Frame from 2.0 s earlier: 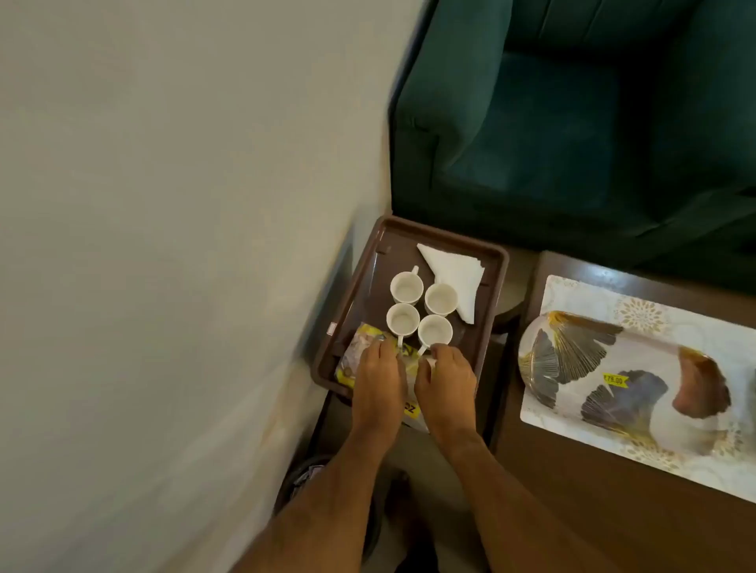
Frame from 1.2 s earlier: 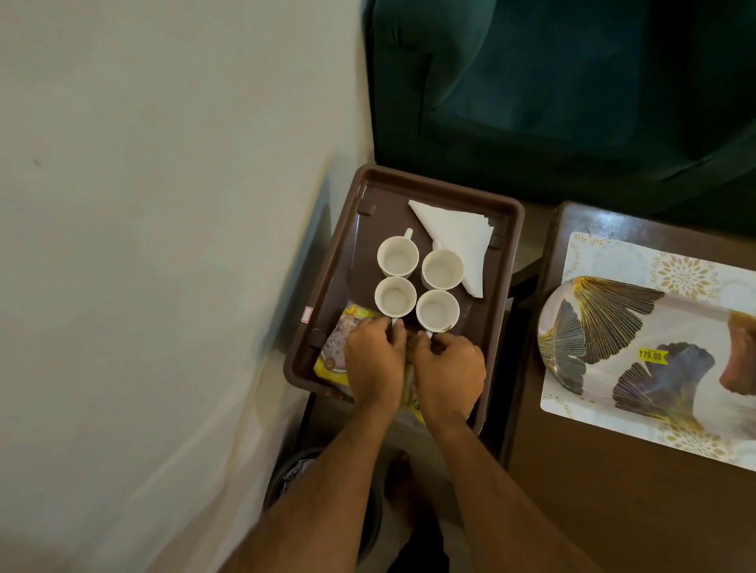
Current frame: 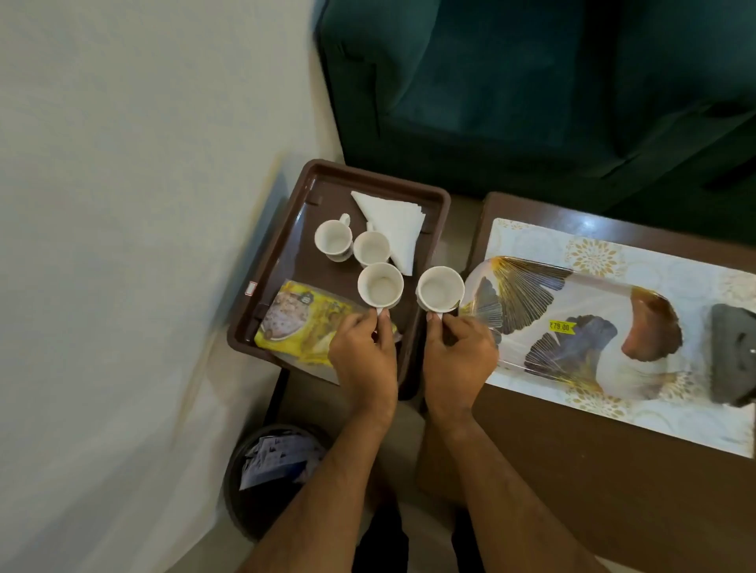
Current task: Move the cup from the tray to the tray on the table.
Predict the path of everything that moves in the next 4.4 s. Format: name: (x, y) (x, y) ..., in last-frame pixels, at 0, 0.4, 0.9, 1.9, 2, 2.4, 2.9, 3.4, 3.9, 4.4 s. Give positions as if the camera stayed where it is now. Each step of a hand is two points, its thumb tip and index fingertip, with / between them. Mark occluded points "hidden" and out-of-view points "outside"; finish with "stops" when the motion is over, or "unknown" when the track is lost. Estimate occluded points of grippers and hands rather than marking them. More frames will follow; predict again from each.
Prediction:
white cup: (380, 286) (491, 315) (545, 339) stops
white cup: (441, 289) (550, 327) (600, 353) stops
left hand: (378, 311)/(383, 326) (491, 341)/(490, 349) (545, 365)/(540, 367) (550, 365)/(542, 376) (553, 365)/(540, 374) (527, 353)/(505, 344) (382, 275)/(362, 255) (346, 238)/(334, 213) (334, 223)/(341, 208) (311, 241)/(314, 228)
right hand: (434, 315)/(438, 317) (542, 352)/(543, 355) (595, 377)/(595, 380) (589, 377)/(589, 383) (591, 378)/(593, 382) (598, 361)/(623, 361) (439, 273)/(465, 258) (384, 234)/(385, 213) (393, 240)/(374, 225) (401, 248)/(394, 233)

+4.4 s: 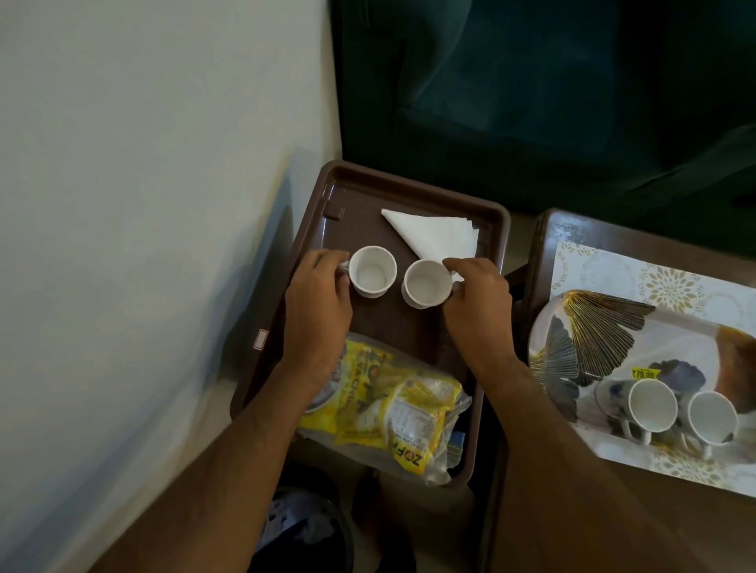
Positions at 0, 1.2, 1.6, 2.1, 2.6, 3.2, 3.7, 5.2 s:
white cup: (372, 271) (381, 275) (445, 275) (599, 303) (646, 327) (631, 330) stops
white cup: (426, 284) (439, 283) (514, 287) (667, 319) (700, 341) (683, 341) (707, 344) (713, 351)
left hand: (341, 273)/(344, 254) (367, 296)/(363, 289) (438, 302)/(431, 293) (601, 327)/(590, 316) (641, 334)/(639, 324) (630, 320)/(631, 300) (673, 354)/(632, 305) (669, 360)/(644, 309)
right hand: (461, 283)/(448, 261) (464, 301)/(460, 299) (538, 310)/(534, 304) (700, 338)/(695, 333) (737, 361)/(733, 357) (724, 357)/(722, 332) (697, 349)/(727, 328) (703, 375)/(725, 327)

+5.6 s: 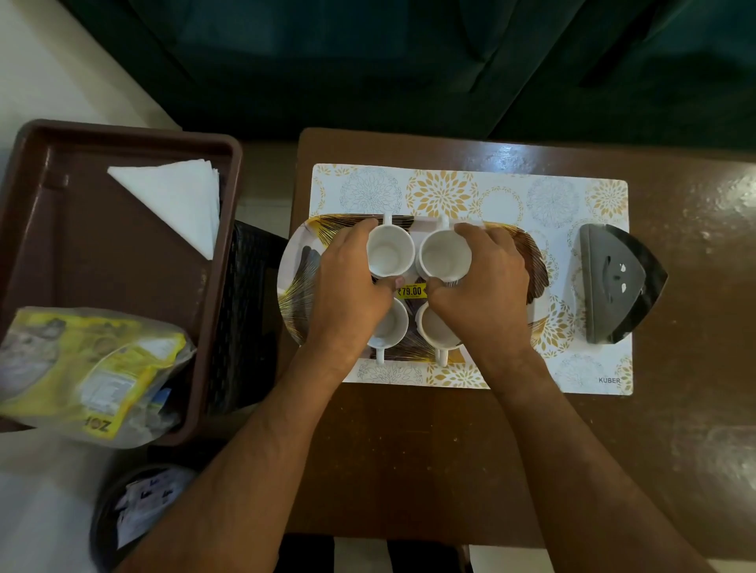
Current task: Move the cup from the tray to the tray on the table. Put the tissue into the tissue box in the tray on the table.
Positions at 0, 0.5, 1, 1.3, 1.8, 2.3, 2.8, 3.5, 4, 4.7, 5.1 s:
white cup: (437, 327) (437, 327) (437, 327) (441, 325) (440, 319) (441, 320) (444, 318) (455, 323) stops
folded white tissues: (180, 198) (180, 198) (180, 198) (180, 198) (180, 198) (180, 198) (180, 198) (180, 198) (180, 198) (154, 197) (157, 211)
left hand: (401, 273)/(375, 222) (399, 272)/(368, 219) (392, 303)/(356, 261) (404, 342)/(362, 289) (404, 341)/(371, 288) (405, 343)/(372, 290) (407, 343)/(371, 286) (242, 298)/(198, 245) (127, 252)/(86, 209) (120, 204)/(120, 204) (113, 203)/(116, 207)
right hand: (433, 278)/(458, 225) (427, 280)/(460, 226) (420, 313)/(468, 270) (416, 338)/(461, 296) (423, 339)/(457, 298) (424, 343)/(457, 300) (421, 342)/(462, 293) (288, 288)/(343, 241) (163, 231)/(197, 189) (171, 228)/(176, 173) (171, 235)/(188, 176)

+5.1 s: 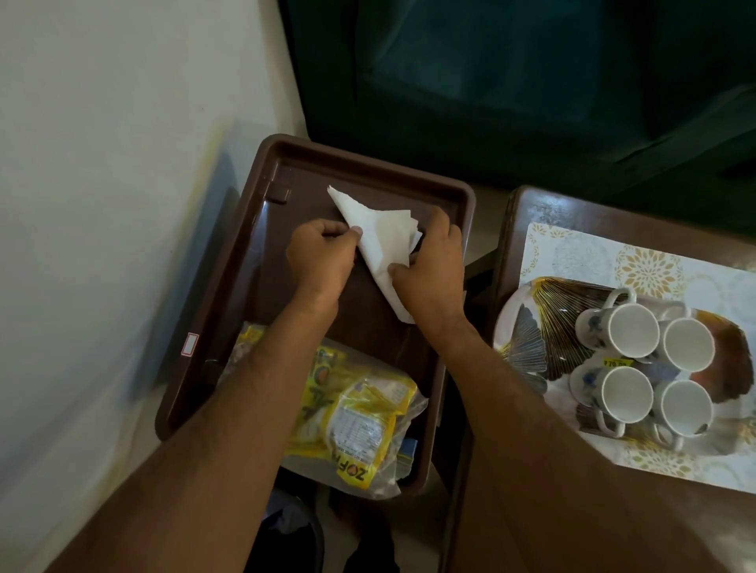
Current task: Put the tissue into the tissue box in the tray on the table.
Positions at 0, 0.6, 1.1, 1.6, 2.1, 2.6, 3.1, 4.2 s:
folded white tissues: (383, 241) (388, 235) (503, 279) (729, 335) outside outside outside outside
left hand: (356, 229)/(354, 232) (352, 227)/(362, 215) (474, 267)/(480, 259) (713, 318)/(709, 304) outside outside outside outside
right hand: (398, 268)/(428, 214) (403, 251)/(434, 215) (541, 279)/(539, 266) outside outside outside outside outside

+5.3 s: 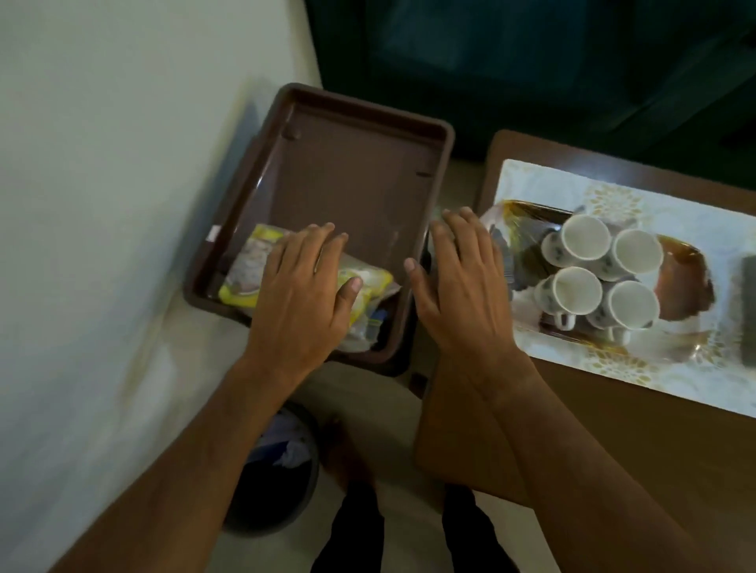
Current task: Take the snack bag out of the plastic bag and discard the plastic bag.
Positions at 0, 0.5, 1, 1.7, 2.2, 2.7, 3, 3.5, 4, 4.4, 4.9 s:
clear plastic zip bag: (310, 287) (313, 288) (314, 262) (317, 209) (339, 256) (341, 250) (347, 244) (346, 235) (369, 209) (352, 209) (371, 164)
yellow snack bag: (256, 269) (262, 264) (264, 242) (321, 173) (339, 202) (350, 210) (358, 207) (381, 197) (413, 183) (399, 180) (316, 167)
yellow snack bag: (366, 289) (333, 304) (341, 274) (313, 235) (344, 265) (337, 273) (340, 274) (355, 267) (367, 239) (347, 214) (394, 155)
left hand: (353, 275)/(335, 241) (332, 334)/(305, 271) (320, 290)/(314, 251) (272, 181)/(286, 185) (274, 192)/(306, 224) (290, 230)/(301, 224) (295, 223)/(287, 202) (266, 206)/(257, 213) (271, 202)/(256, 182) (342, 258)/(341, 230) (288, 184)/(280, 161)
right hand: (412, 257)/(439, 222) (336, 277)/(352, 261) (366, 230)/(367, 225) (341, 223)/(363, 202) (333, 229)/(351, 220) (330, 255)/(352, 227) (339, 255)/(360, 219) (363, 246)/(377, 215) (382, 214)/(407, 198) (360, 193)/(409, 188) (425, 163)/(446, 151)

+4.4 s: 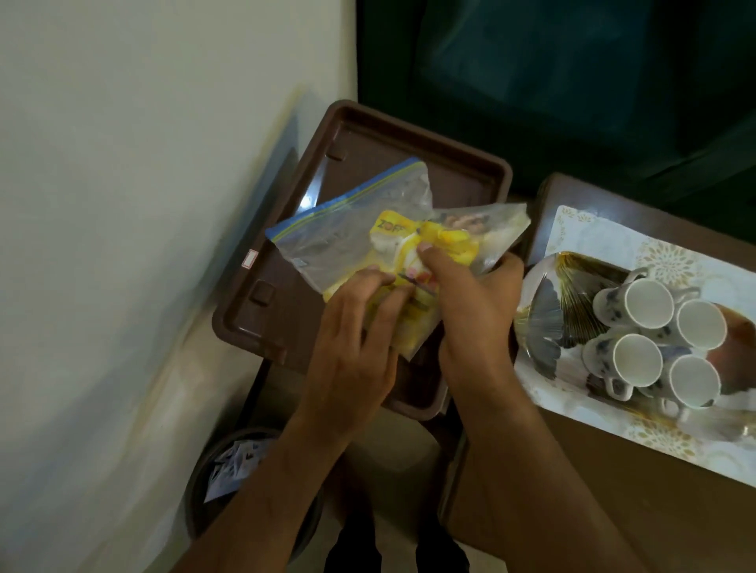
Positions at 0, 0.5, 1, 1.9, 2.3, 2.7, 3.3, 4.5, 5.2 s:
clear plastic zip bag: (396, 246) (430, 203) (414, 188) (405, 142) (417, 121) (409, 163) (383, 186) (410, 222) (384, 249)
yellow snack bag: (465, 230) (380, 211) (359, 189) (375, 285) stops
yellow snack bag: (402, 260) (471, 206) (470, 210) (423, 220) (430, 200) stops
left hand: (395, 311)/(398, 280) (352, 230)/(343, 202) (320, 174)/(305, 145) (269, 102)/(270, 91) (305, 187)/(304, 171) (267, 154)/(217, 134) (298, 225)/(266, 126) (409, 289)/(381, 240) (374, 250)/(365, 225)
right hand: (425, 243)/(471, 238) (502, 220)/(521, 206) (533, 165)/(540, 161) (482, 188)/(514, 140) (510, 162)/(514, 156) (509, 151)/(537, 147) (487, 175)/(494, 151) (436, 224)/(441, 187) (426, 289)/(430, 224)

